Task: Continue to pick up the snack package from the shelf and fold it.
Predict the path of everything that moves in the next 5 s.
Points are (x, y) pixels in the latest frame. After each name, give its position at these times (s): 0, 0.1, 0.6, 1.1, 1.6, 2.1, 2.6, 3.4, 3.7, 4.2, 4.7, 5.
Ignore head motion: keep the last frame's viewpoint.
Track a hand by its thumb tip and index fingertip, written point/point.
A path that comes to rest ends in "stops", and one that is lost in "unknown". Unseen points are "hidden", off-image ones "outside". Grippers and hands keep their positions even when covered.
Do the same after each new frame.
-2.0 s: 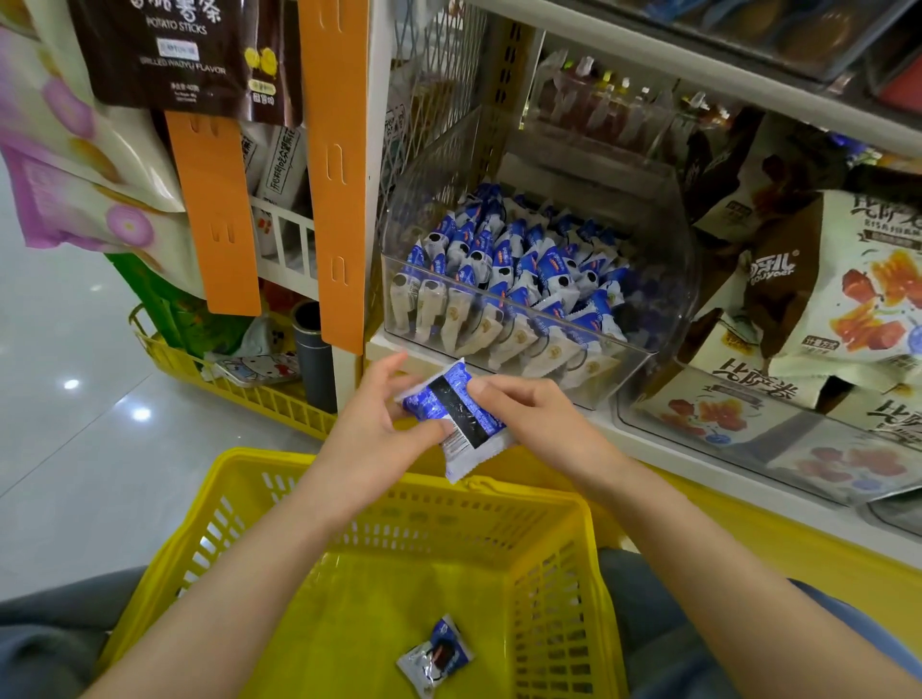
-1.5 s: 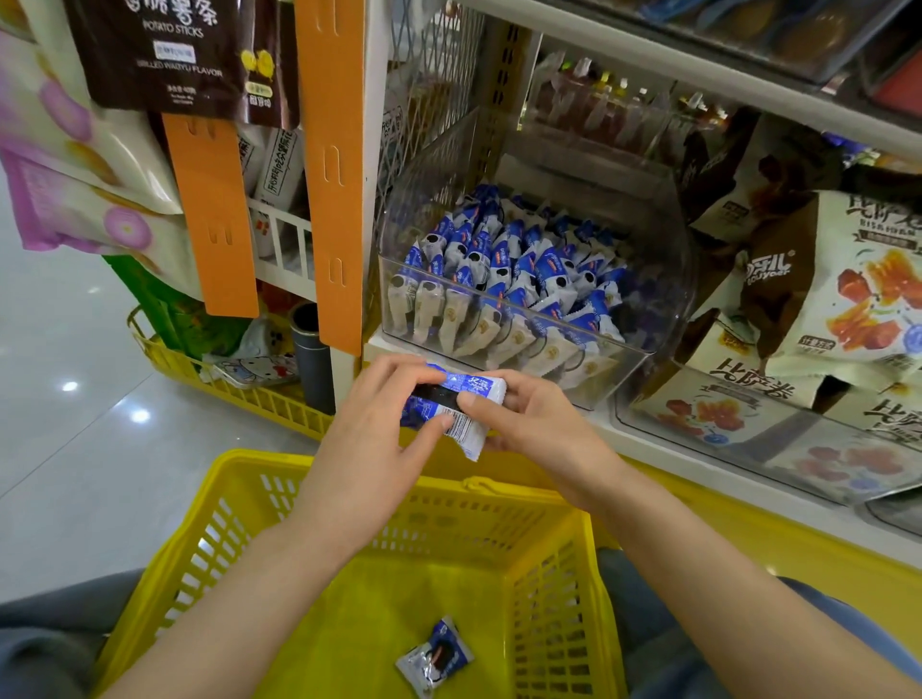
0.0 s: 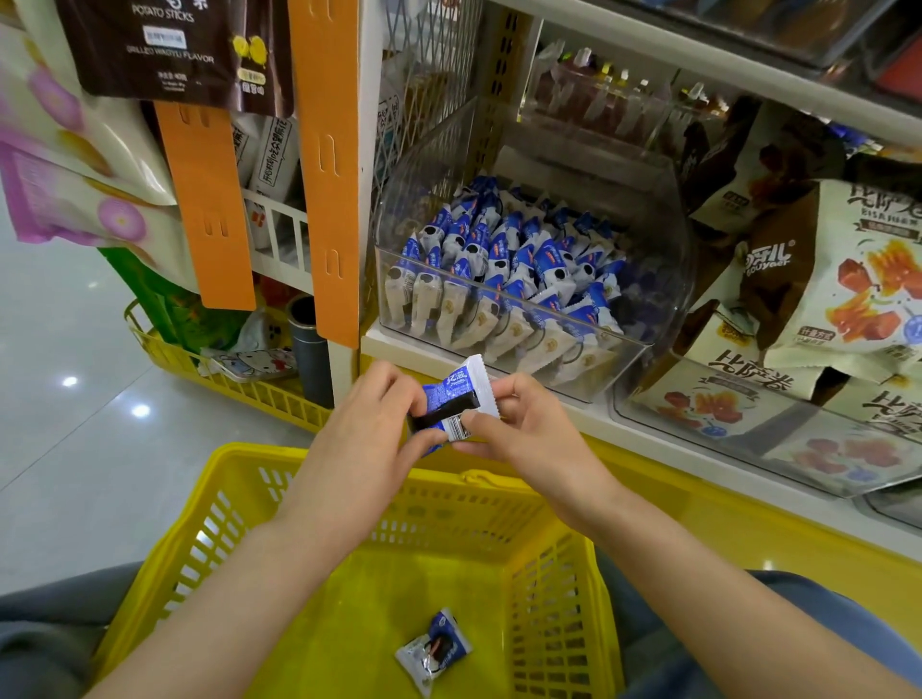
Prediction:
blue and white cookie packet: (454, 402) (452, 404) (446, 413) (430, 423) (440, 407) (466, 392) (433, 309) (430, 292) (416, 286) (425, 318) (495, 243) (599, 227)
blue and white cookie packet: hidden hidden hidden hidden hidden hidden hidden (588, 239) (513, 283) (453, 396) (447, 368) (417, 345)
left hand: (446, 430)/(423, 416) (444, 432)/(423, 420) (444, 411)/(432, 412) (402, 403)/(412, 377) (413, 407)/(422, 375) (474, 384)/(478, 377) (442, 324)/(435, 288) (435, 303)/(422, 273) (404, 296)/(430, 285) (437, 326)/(464, 304) (455, 349)/(443, 312) (423, 320)/(391, 294)
right hand: (460, 414)/(468, 397) (455, 415)/(466, 396) (452, 393)/(448, 397) (416, 429)/(424, 386) (428, 412)/(436, 367) (460, 383)/(467, 352) (552, 217)/(538, 218) (594, 191)/(589, 188) (522, 228)/(513, 216) (439, 319)/(437, 326) (506, 254)/(489, 258) (608, 220)/(625, 200)

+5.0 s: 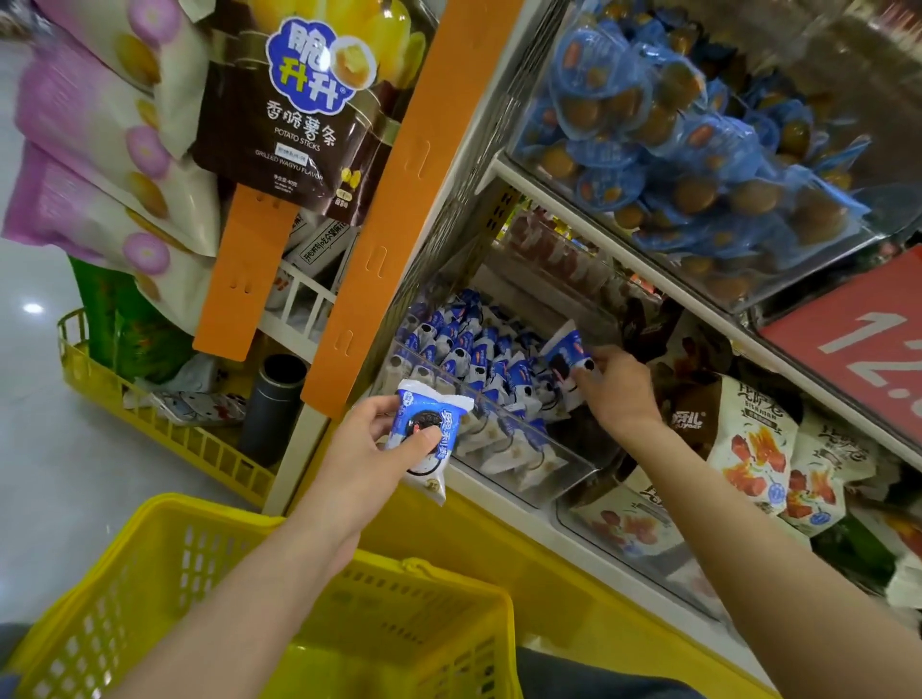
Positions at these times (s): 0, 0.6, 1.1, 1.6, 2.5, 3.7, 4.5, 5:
blue and white cookie packet: (568, 363) (549, 394) hidden hidden hidden hidden hidden hidden
blue and white cookie packet: (425, 437) (427, 430) (425, 432) (435, 437) (438, 487) (436, 536) (427, 474) (448, 495)
left hand: (435, 416)/(411, 388) (434, 411)/(408, 379) (436, 417)/(411, 386) (436, 415)/(421, 392) (453, 466)/(445, 458) (443, 497)/(445, 504) (422, 466)/(438, 471) (453, 492)/(450, 463)
right hand: (576, 361)/(588, 347) (543, 401)/(553, 401) (527, 364)/(536, 368) (523, 348)/(519, 347) (464, 451)/(459, 454) (441, 503)/(442, 500) (429, 523)/(432, 516) (455, 484)/(448, 485)

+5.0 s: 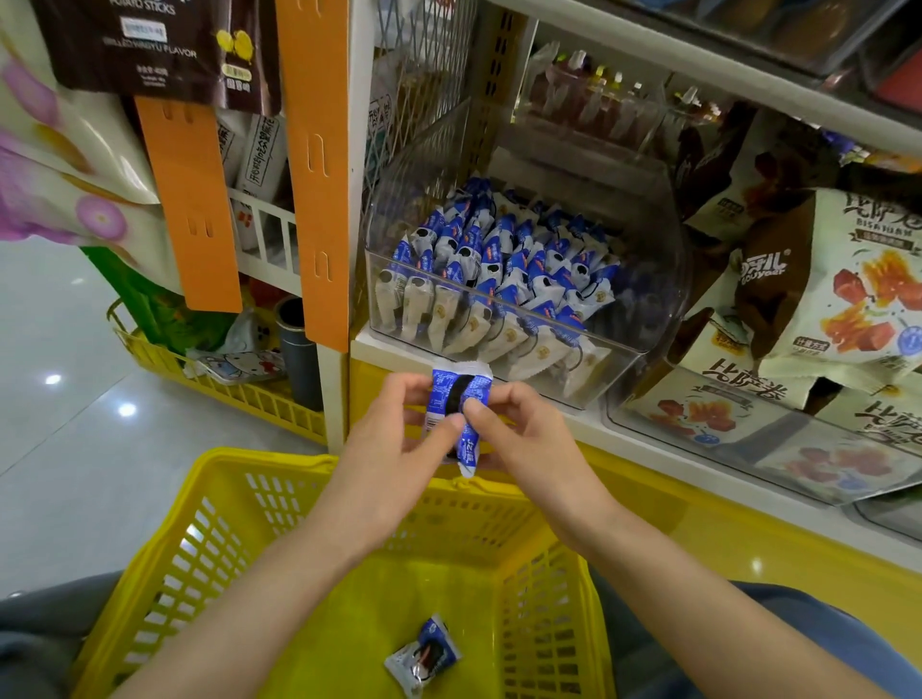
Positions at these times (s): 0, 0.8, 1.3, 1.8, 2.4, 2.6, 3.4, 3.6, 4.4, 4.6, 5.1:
blue and white cookie packet: (457, 412) (437, 400) (507, 330) (601, 264) (592, 287) (593, 282) (608, 290) (603, 271) (589, 291) (582, 301) hidden
left hand: (460, 409)/(449, 377) (446, 389)/(462, 384) (454, 340)/(463, 298) (488, 271)/(488, 273) (481, 289)/(477, 301) (485, 298)/(481, 305) (510, 264)/(518, 254) (570, 267)/(574, 246) (573, 281)/(566, 295) (519, 284)/(520, 279) (446, 272)/(457, 279)
right hand: (464, 399)/(459, 401) (442, 421)/(455, 355) (513, 343)/(512, 318) (595, 268)/(611, 258) (589, 259)/(574, 273) (581, 261)/(586, 271) (585, 277)/(602, 287) (597, 259)/(619, 239) (578, 280)/(590, 284) (568, 286)/(583, 287) (537, 308)/(572, 319)

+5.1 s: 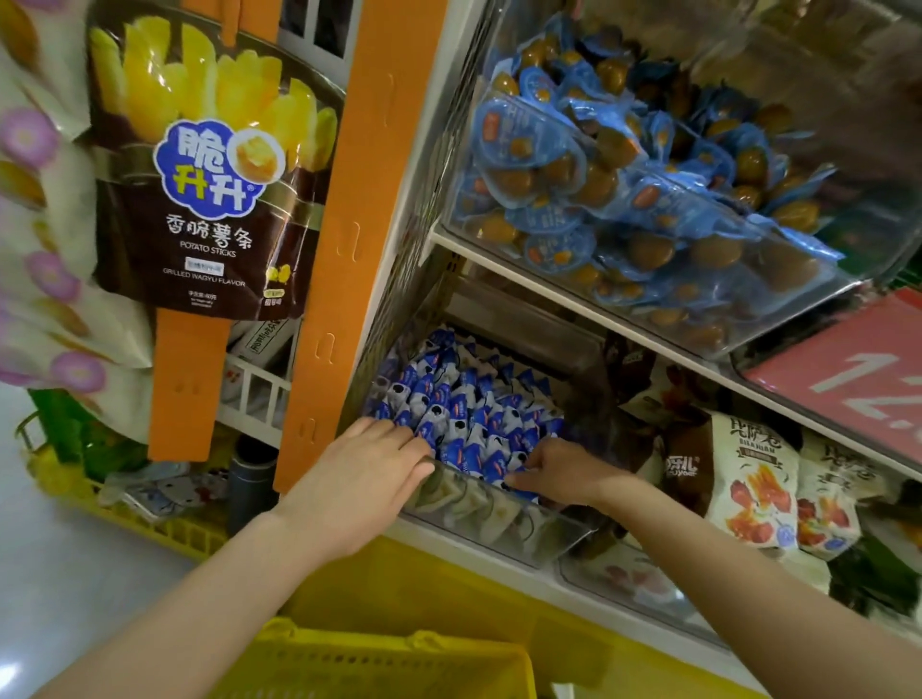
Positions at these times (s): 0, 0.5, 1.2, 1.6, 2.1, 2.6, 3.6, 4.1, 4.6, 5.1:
blue and white cookie packet: hidden hidden (436, 344) (438, 368) (409, 583) (407, 652) (401, 591) (408, 688) (385, 600) (408, 599)
left hand: (435, 459)/(437, 450) (426, 464)/(427, 457) (422, 465)/(431, 451) (395, 427)/(407, 411) (423, 585)/(420, 539) (397, 576)/(395, 604) (367, 573)/(372, 591) (399, 600)/(401, 623) (371, 561)/(403, 572) (411, 603)/(395, 570)
right hand: (502, 470)/(532, 483) (493, 404)/(511, 416) (440, 344)/(437, 347) (476, 345)/(475, 345) (441, 545)/(424, 526) (404, 598)/(403, 600) (400, 614)/(415, 570) (398, 610)/(397, 619) (402, 646)/(396, 635) (417, 593)/(414, 588)

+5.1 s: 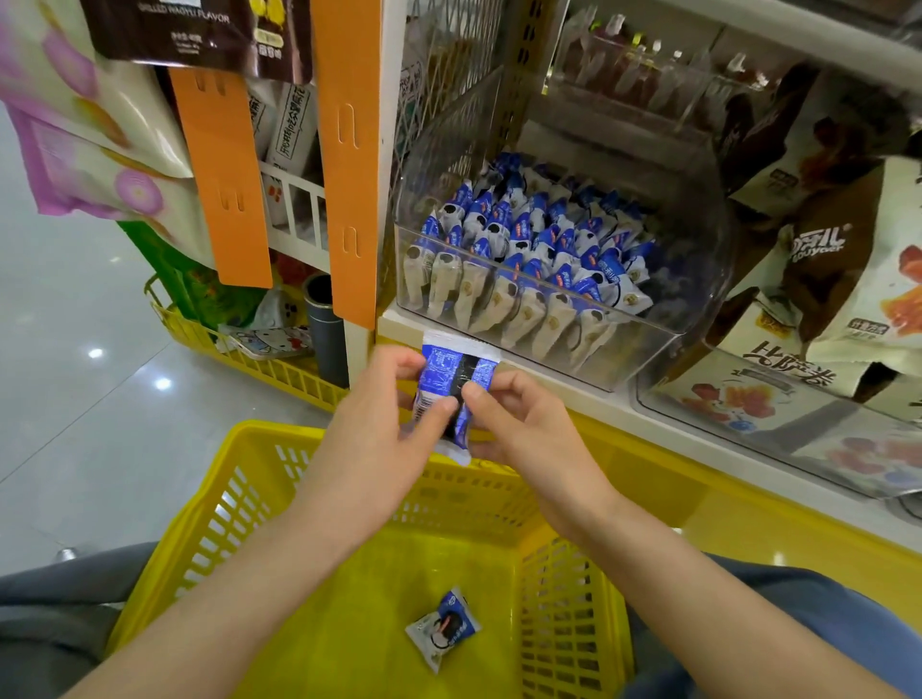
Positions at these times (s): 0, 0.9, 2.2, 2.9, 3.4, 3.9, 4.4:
blue and white cookie packet: (452, 392) (422, 389) (521, 118) (483, 159) hidden hidden hidden
left hand: (455, 394)/(435, 359) (394, 372)/(421, 361) (475, 238)/(463, 267) (471, 241)/(467, 260) (470, 242)/(461, 260) (469, 245)/(461, 261) (454, 213)/(462, 201)
right hand: (462, 387)/(461, 387) (432, 410)/(435, 363) (527, 115)/(537, 139) (473, 165)/(491, 177) (490, 139)/(497, 169) (516, 182)/(518, 174) (544, 160)/(546, 137)

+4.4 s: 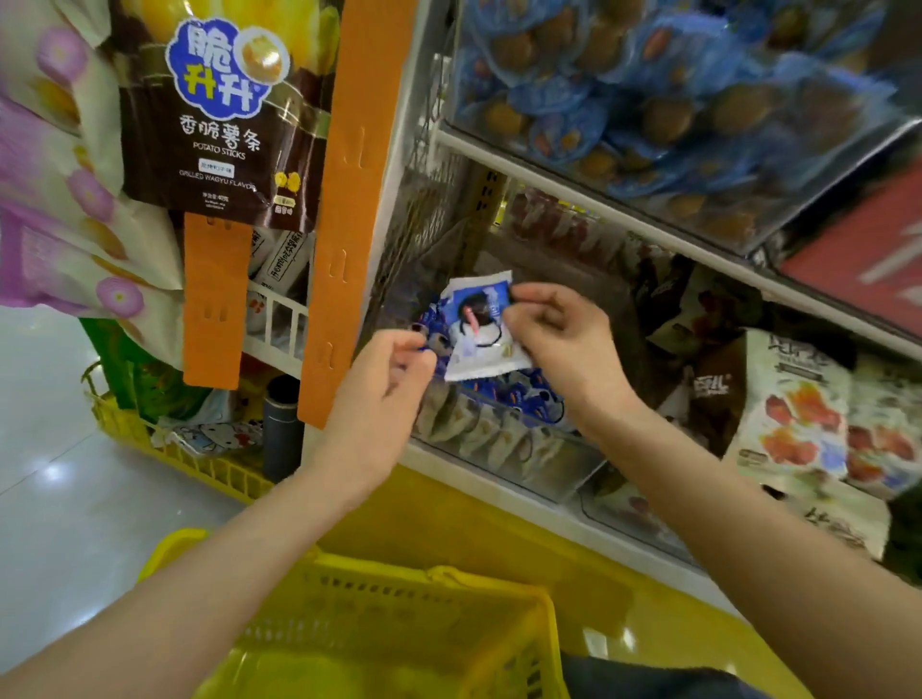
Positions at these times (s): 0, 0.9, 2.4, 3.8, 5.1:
blue and white cookie packet: (483, 326) (407, 549) (417, 560) (419, 504) (414, 512)
left hand: (430, 347)/(436, 337) (403, 477)/(412, 504) (401, 495)/(411, 522) (427, 519)/(417, 470) (399, 482)/(414, 482)
right hand: (504, 309)/(505, 293) (411, 498)/(419, 498) (405, 504)/(410, 514) (417, 498)/(424, 483) (416, 511)/(410, 494)

